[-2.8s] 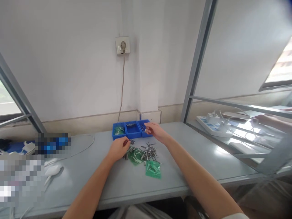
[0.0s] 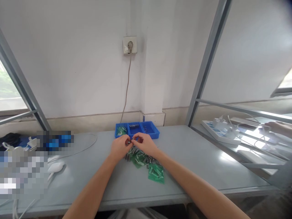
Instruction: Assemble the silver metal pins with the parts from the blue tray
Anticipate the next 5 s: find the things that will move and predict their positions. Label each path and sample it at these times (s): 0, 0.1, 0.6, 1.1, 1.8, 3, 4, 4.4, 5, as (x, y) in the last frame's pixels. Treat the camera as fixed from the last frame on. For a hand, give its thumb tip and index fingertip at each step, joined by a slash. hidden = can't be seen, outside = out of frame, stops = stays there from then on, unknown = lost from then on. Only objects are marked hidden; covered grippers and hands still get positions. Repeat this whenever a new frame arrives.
short silver metal pin: (131, 141) (131, 141) (132, 139) (136, 126) hidden hidden hidden hidden hidden
thin silver metal pin: hidden hidden hidden hidden hidden hidden hidden (140, 143) (155, 123)
right hand: (132, 141)/(132, 140) (132, 141)/(132, 140) (133, 141)/(131, 138) (139, 127)/(137, 126) (139, 127)/(137, 127) (139, 127)/(137, 126) (147, 149)/(141, 150) (144, 146)/(140, 146) (158, 117)/(158, 127)

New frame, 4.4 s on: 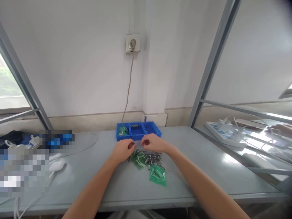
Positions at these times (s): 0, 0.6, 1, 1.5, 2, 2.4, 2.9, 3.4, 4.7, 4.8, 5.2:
thin silver metal pin: (141, 144) (157, 123) (154, 126) hidden hidden hidden hidden hidden hidden hidden hidden
short silver metal pin: hidden hidden hidden hidden hidden (133, 139) (133, 139) (140, 127) hidden hidden hidden
left hand: (134, 145)/(135, 147) (135, 146)/(135, 147) (133, 143)/(134, 145) (126, 143)/(131, 142) (127, 144)/(131, 141) (135, 143)/(135, 144) (134, 143)/(132, 145) (132, 139)/(131, 141) (132, 141)/(133, 142) stops
right hand: (146, 146)/(141, 147) (160, 118)/(160, 128) (155, 125)/(156, 130) (134, 143)/(134, 143) (140, 145)/(137, 145) (136, 140)/(132, 138) (134, 142)/(132, 138) (141, 130)/(140, 128) (141, 127)/(141, 127) stops

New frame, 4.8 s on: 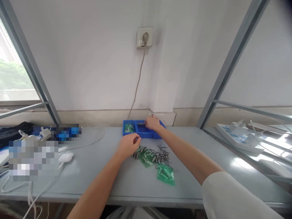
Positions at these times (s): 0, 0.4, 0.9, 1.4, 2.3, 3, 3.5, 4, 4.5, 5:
thin silver metal pin: hidden hidden hidden hidden hidden hidden hidden (153, 129) (167, 123) (163, 125)
left hand: (139, 138)/(140, 140) (140, 139)/(141, 140) (140, 139)/(141, 141) (136, 139)/(137, 140) (138, 139)/(138, 141) (138, 140)/(139, 141) (138, 140)/(139, 141) (139, 141)/(140, 141) (139, 141)/(140, 141) (143, 146)/(142, 142)
right hand: (148, 125)/(147, 125) (147, 124)/(146, 124) (148, 124)/(146, 124) (152, 130)/(149, 129) (155, 149)/(149, 147) (158, 147)/(155, 148) (156, 150)/(153, 149) (155, 131)/(151, 128) (170, 120)/(171, 126) (162, 123)/(163, 128)

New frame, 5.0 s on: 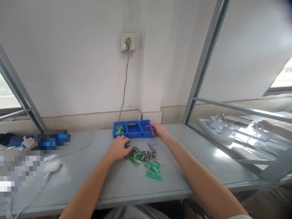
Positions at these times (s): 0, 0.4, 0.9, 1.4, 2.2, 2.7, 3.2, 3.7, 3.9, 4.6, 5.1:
short silver metal pin: hidden hidden hidden hidden (131, 138) (130, 138) (130, 138) (129, 138) (129, 138) (136, 125) hidden
left hand: (133, 146)/(131, 143) (135, 148)/(133, 143) (135, 147)/(133, 147) (134, 149)/(135, 147) (131, 141)/(131, 139) (130, 140)/(130, 139) (131, 140)/(129, 141) (129, 139)/(128, 140) stops
right hand: (149, 122)/(151, 127) (144, 125)/(146, 129) (138, 134)/(140, 138) (136, 143)/(132, 141) (133, 140)/(130, 138) (131, 139)/(130, 135) (131, 138)/(130, 135) (131, 138)/(130, 137) (131, 138)/(130, 138) (137, 126)/(136, 125) (138, 124)/(137, 123)

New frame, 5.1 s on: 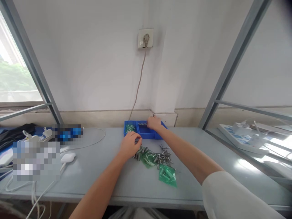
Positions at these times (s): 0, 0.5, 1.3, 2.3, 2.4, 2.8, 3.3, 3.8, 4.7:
left hand: (140, 139)/(141, 140) (141, 139)/(141, 140) (141, 140)/(142, 141) (141, 140)/(142, 141) (141, 140)/(142, 141) (141, 141)/(142, 141) (138, 142)/(141, 143) (135, 142)/(140, 140) (141, 143)/(143, 142)
right hand: (149, 124)/(148, 122) (149, 124)/(148, 122) (148, 124)/(148, 122) (148, 122)/(148, 120) (148, 122)/(148, 121) (153, 115)/(149, 115) (147, 146)/(144, 147) (157, 143)/(152, 145) (161, 157)/(158, 157)

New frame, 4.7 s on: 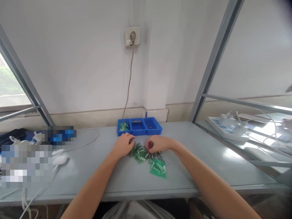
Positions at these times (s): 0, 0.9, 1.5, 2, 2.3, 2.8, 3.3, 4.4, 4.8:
small green plastic bag of parts: (138, 148) (138, 148) (138, 148) (138, 148) (138, 148) (138, 148) (138, 146) (135, 132) (135, 132)
thin silver metal pin: hidden (143, 138) (137, 137) (146, 131) (155, 122) hidden hidden hidden hidden
left hand: (134, 141)/(135, 140) (137, 139)/(137, 142) (135, 137)/(133, 142) stops
right hand: (152, 152)/(149, 152) (147, 139)/(145, 140) (138, 140)/(137, 139) (147, 126)/(145, 126) (156, 117)/(160, 125) (148, 142)/(147, 136) (143, 145)/(140, 147) (137, 137)/(139, 141) (137, 135)/(139, 138)

